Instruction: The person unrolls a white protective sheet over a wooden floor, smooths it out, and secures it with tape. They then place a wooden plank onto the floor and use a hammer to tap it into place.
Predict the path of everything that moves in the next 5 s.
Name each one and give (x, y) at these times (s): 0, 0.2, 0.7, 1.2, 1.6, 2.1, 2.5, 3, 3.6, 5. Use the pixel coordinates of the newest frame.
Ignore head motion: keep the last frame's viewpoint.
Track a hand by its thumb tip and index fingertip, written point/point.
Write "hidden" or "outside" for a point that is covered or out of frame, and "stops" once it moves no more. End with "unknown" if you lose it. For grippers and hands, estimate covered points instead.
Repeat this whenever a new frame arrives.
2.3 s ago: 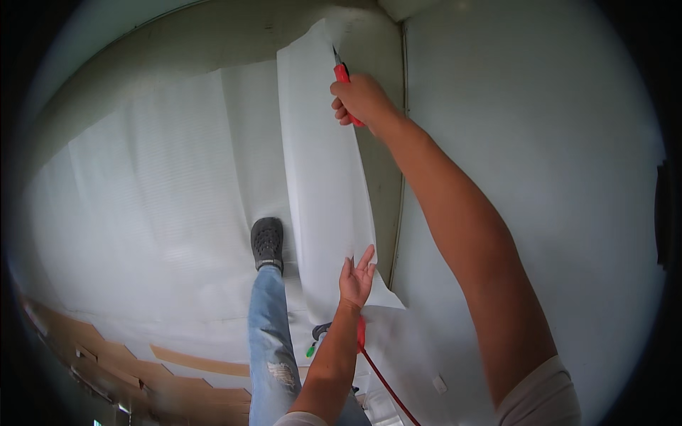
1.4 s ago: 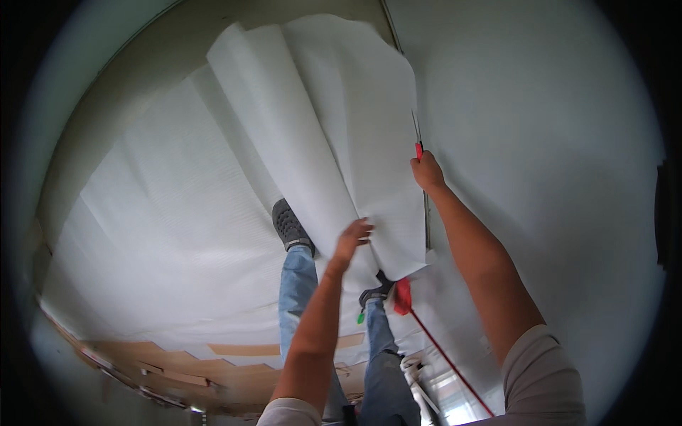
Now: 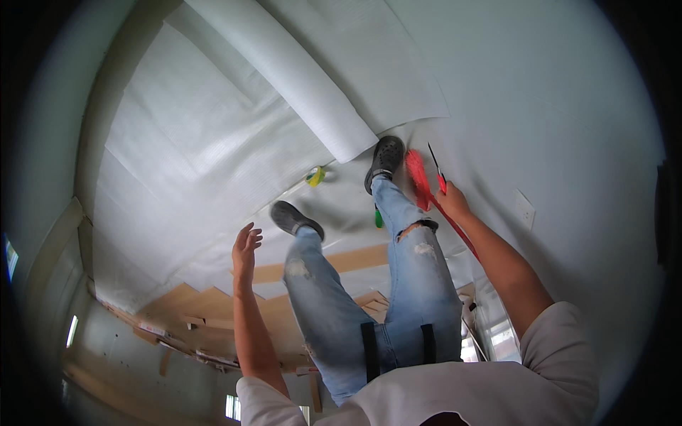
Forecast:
white foam sheet roll: (292, 70) (292, 70) (292, 70) (326, 93) (254, 128) (247, 114) stops
red utility knife: (440, 178) (437, 184) (415, 158) (424, 134) (420, 131) (408, 130) (407, 134) (433, 133) (422, 149) (422, 149)
yellow-green tape roll: (315, 177) (315, 177) (315, 177) (315, 177) (315, 177) (315, 177) (315, 177) (315, 177) (326, 191) (418, 131)
left hand: (253, 231)/(253, 224) (276, 198)/(276, 192) (316, 142)/(306, 137) (333, 103)/(325, 96) (230, 117)/(224, 111) (287, 167)/(288, 156) (306, 190)/(314, 172) (309, 191)/(318, 172) (316, 186)/(322, 171) (337, 183)/(345, 168)
right hand: (439, 190)/(444, 189) (435, 194)/(440, 194) (414, 161)/(422, 156) (424, 132)/(437, 125) (420, 130)/(433, 124) (401, 123)/(404, 112) (407, 129)/(417, 120) (432, 139)/(442, 140) (333, 198)/(330, 189) (386, 147)/(388, 142)

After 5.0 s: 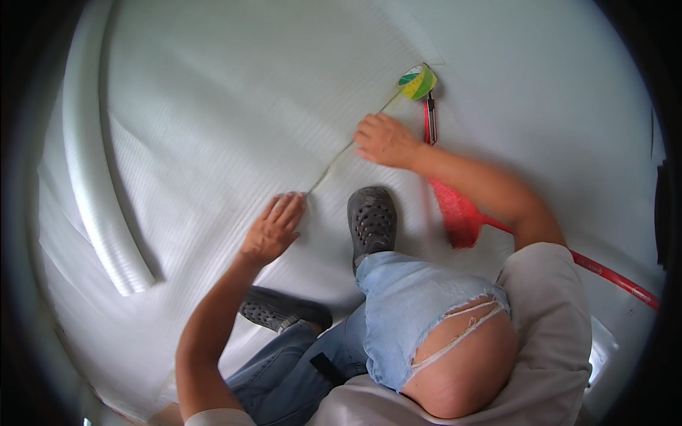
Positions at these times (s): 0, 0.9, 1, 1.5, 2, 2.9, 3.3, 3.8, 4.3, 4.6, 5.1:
red utility knife: (429, 115) (443, 111) (443, 106) (339, 156) (339, 156) (339, 156) (316, 170) (386, 173) (381, 87) (383, 91) (327, 118)
yellow-green tape roll: (418, 82) (418, 82) (418, 82) (418, 82) (420, 57) (326, 109) (326, 109) (332, 107) (328, 106) (330, 107) (303, 124)
left hand: (297, 238)/(302, 207) (354, 113)/(361, 74) (353, 104)/(362, 62) (344, 90)/(357, 45) (340, 90)/(350, 46) (353, 69)/(348, 46) (350, 78)/(345, 81) (343, 87)/(356, 71) (339, 84)/(351, 68) (339, 84)/(351, 62) (311, 94)/(312, 74)
right hand: (361, 148)/(362, 138) (424, 118)/(433, 111) (420, 118)/(427, 108) (381, 96)/(372, 102) (441, 58)/(415, 50) (310, 160)/(326, 135) (312, 187)/(316, 173) (370, 189)/(380, 187) (369, 108)/(378, 108) (368, 111)/(376, 110) (318, 113)/(325, 98)

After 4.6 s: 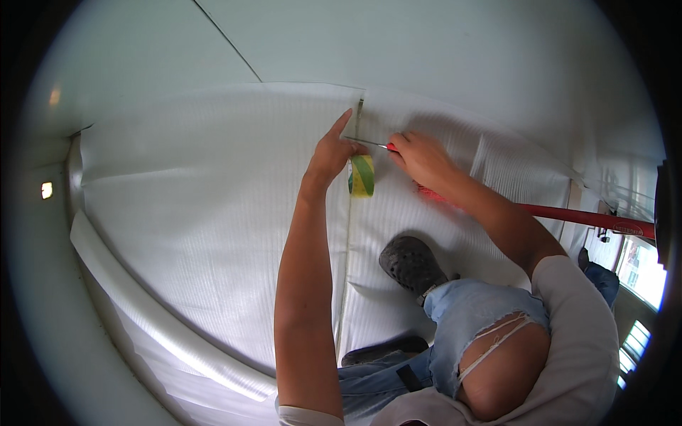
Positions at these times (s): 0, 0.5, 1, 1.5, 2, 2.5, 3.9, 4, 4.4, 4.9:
white foam sheet roll: (151, 323) (151, 323) (151, 323) (153, 355) hidden hidden outside stops
red utility knife: (391, 147) (362, 220) (377, 266) (307, 368) hidden hidden hidden outside outside hidden
yellow-green tape roll: (361, 176) (348, 219) (382, 263) (351, 347) hidden hidden hidden outside outside hidden
left hand: (353, 147)/(348, 116) (337, 190)/(325, 166) (250, 351)/(242, 354) (233, 406)/(234, 397) unknown
right hand: (394, 154)/(400, 147) (355, 195)/(351, 174) (379, 229)/(378, 225) (353, 192)/(362, 184) unknown

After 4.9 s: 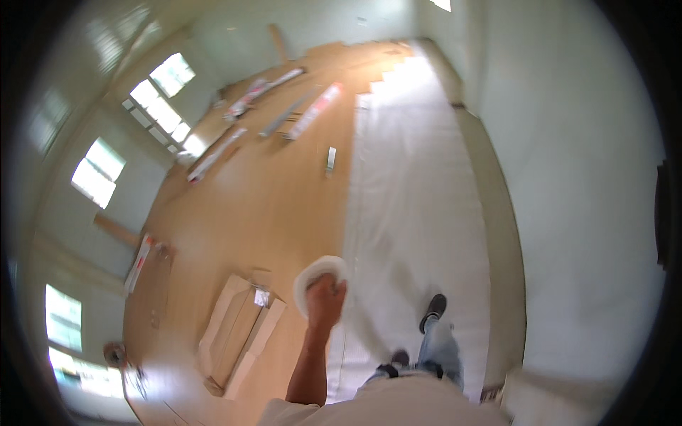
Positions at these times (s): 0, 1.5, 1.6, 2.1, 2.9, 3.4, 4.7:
white foam sheet roll: (323, 279) (401, 45) (397, 31) (391, 34) (386, 10) (386, 15) (405, 8)
red utility knife: hidden (470, 146) (455, 101) (446, 78) (424, 47) (418, 52) (418, 27)
yellow-green tape roll: hidden (463, 145) (448, 99) (440, 76) (418, 45) (412, 51) (414, 26)
left hand: (345, 284)/(334, 289) (389, 54)/(388, 54) (385, 41)/(384, 42) (378, 42)/(378, 45) (379, 18)/(378, 19) (381, 20)/(381, 20) (398, 13)/(398, 13)
right hand: (468, 409)/(466, 416) (467, 157)/(467, 159) (457, 109)/(460, 112) (445, 87)/(446, 89) (423, 52)/(424, 54) (418, 58)/(419, 59) (417, 31)/(417, 32)

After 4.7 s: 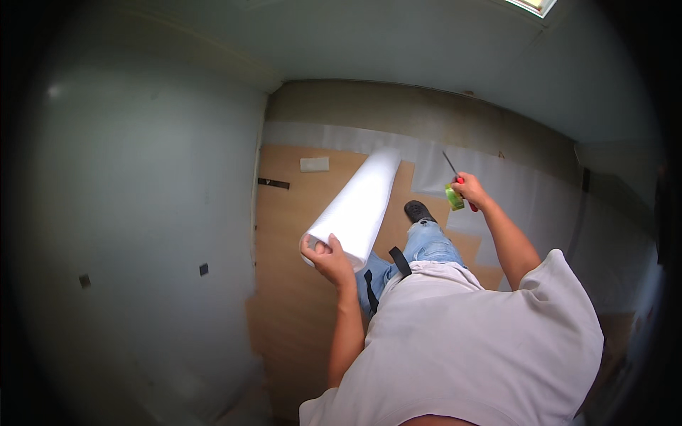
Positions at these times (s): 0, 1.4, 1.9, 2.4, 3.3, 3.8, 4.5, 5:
white foam sheet roll: (357, 210) (319, 161) (371, 174) (393, 169) (388, 170) (375, 160) (366, 160) (376, 166)
red utility knife: (459, 180) (346, 287) (367, 215) (378, 222) (353, 213) (336, 207) stops
yellow-green tape roll: (455, 196) (354, 301) (379, 234) (398, 240) (387, 236) (380, 233) (380, 233) hidden
left hand: (329, 236)/(313, 235) (275, 201)/(280, 200) (335, 228)/(332, 238) (371, 185)/(370, 182) (330, 172)/(331, 175) (317, 169)/(319, 171) (290, 166)/(288, 168) (279, 166)/(277, 167)
right hand: (455, 187)/(455, 186) (362, 293)/(367, 294) (384, 237)/(387, 238) (395, 240)/(397, 240) (388, 210)/(398, 205) (362, 192)/(370, 180) (352, 195)/(359, 183) (406, 203)/(417, 199)

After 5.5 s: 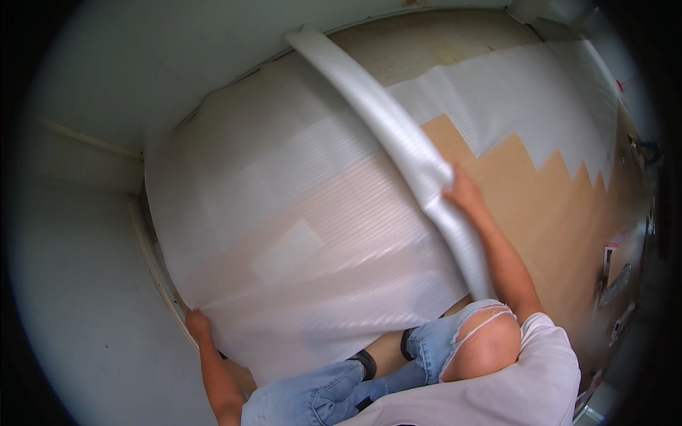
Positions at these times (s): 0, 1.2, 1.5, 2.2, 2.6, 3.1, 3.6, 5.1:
white foam sheet roll: (405, 147) (449, 101) (470, 88) (489, 100) (489, 100) (487, 98) (522, 65) (538, 47)
left hand: (194, 310)/(194, 312) (172, 324)/(173, 326) (167, 324)/(162, 326) (248, 285)/(232, 268) (255, 229)/(244, 226) (452, 68)/(446, 81) (469, 75)/(469, 67) (467, 71)/(471, 66)
right hand: (448, 189)/(456, 158) (502, 169)/(507, 145) (517, 157)/(524, 140) (481, 166)/(489, 155) (473, 175)/(482, 162) (464, 187)/(470, 173) (462, 199)/(464, 187) (537, 46)/(536, 46)

